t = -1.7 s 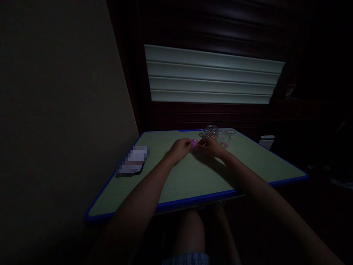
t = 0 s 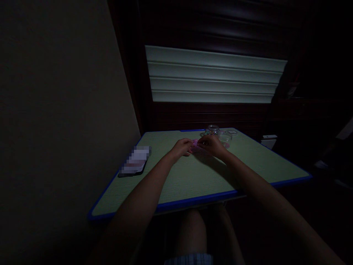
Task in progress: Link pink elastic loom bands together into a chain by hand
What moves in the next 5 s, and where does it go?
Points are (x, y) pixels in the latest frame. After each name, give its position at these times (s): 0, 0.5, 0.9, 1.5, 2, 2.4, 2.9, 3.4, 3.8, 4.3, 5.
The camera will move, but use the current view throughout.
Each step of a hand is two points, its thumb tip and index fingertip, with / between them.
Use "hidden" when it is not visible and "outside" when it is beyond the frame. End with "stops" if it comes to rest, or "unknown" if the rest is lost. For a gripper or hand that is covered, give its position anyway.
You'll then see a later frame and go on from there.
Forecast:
right hand: (199, 145)/(197, 145) (200, 145)/(198, 146) (200, 145)/(198, 146) (201, 142)/(199, 140) (201, 136)/(202, 147) (199, 139)/(202, 147) (199, 142)/(201, 147) stops

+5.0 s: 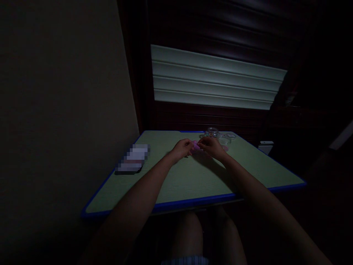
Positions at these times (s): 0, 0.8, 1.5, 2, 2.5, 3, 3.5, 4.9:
left hand: (195, 143)/(194, 148) (195, 147)/(195, 147) (194, 146)/(194, 146) (195, 147)/(195, 145) (193, 148)/(193, 147) stops
right hand: (199, 144)/(199, 146) (200, 144)/(199, 146) (200, 140)/(200, 146) (198, 145)/(197, 144) (199, 145)/(199, 147) (218, 135)/(217, 136) (230, 136)/(230, 138) (203, 143)/(201, 143)

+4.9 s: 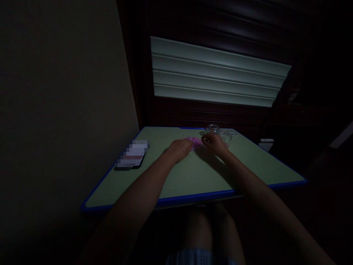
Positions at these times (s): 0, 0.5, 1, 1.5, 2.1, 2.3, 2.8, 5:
left hand: (193, 147)/(191, 148) (192, 147)/(191, 148) (192, 147)/(191, 148) (192, 147)/(190, 148) (192, 147)/(191, 148) (192, 147)/(191, 148) (193, 145)/(193, 146) (162, 145)/(154, 145)
right hand: (203, 140)/(201, 139) (202, 147)/(199, 147) (201, 152)/(198, 152) (200, 152)/(197, 153) (200, 152)/(197, 153) (200, 151)/(197, 152) (205, 141)/(201, 142) (204, 145)/(201, 144)

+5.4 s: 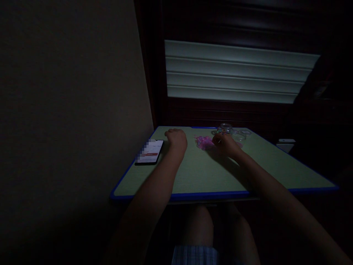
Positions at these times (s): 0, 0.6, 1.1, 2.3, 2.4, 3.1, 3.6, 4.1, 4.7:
left hand: (186, 135)/(182, 134) (206, 140)/(206, 138) (207, 141)/(208, 141) (207, 141)/(209, 142) (207, 141)/(209, 142) (206, 141)/(208, 141) (205, 141)/(207, 141) (206, 140)/(207, 140) (204, 135)/(204, 138)
right hand: (216, 143)/(213, 142) (216, 141)/(212, 142) (214, 141)/(211, 142) (211, 136)/(212, 145) stops

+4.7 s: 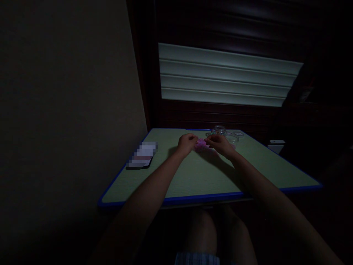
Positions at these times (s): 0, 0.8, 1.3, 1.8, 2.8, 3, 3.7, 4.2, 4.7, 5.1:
left hand: (198, 138)/(199, 141) (202, 139)/(202, 146) (203, 140)/(202, 146) (203, 140)/(201, 145) (202, 145)/(202, 148) (201, 144)/(201, 147) stops
right hand: (205, 140)/(206, 144) (204, 142)/(205, 144) (204, 143)/(204, 144) (207, 137)/(206, 139) (205, 142)/(205, 143) (205, 141)/(206, 143) (218, 134)/(216, 134) (237, 132)/(235, 132) (236, 134)/(235, 135) (231, 134)/(230, 133)

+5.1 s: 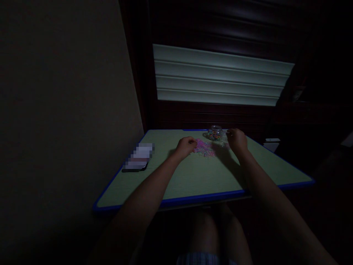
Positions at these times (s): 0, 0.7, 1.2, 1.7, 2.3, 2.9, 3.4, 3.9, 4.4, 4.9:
right hand: (228, 134)/(227, 132) (208, 147)/(204, 146) (206, 152)/(204, 153) (206, 151)/(204, 152) (207, 147)/(204, 147) (203, 141)/(204, 144) (203, 141)/(204, 145) (203, 139)/(203, 144) (203, 142)/(203, 145) (203, 143)/(202, 144)

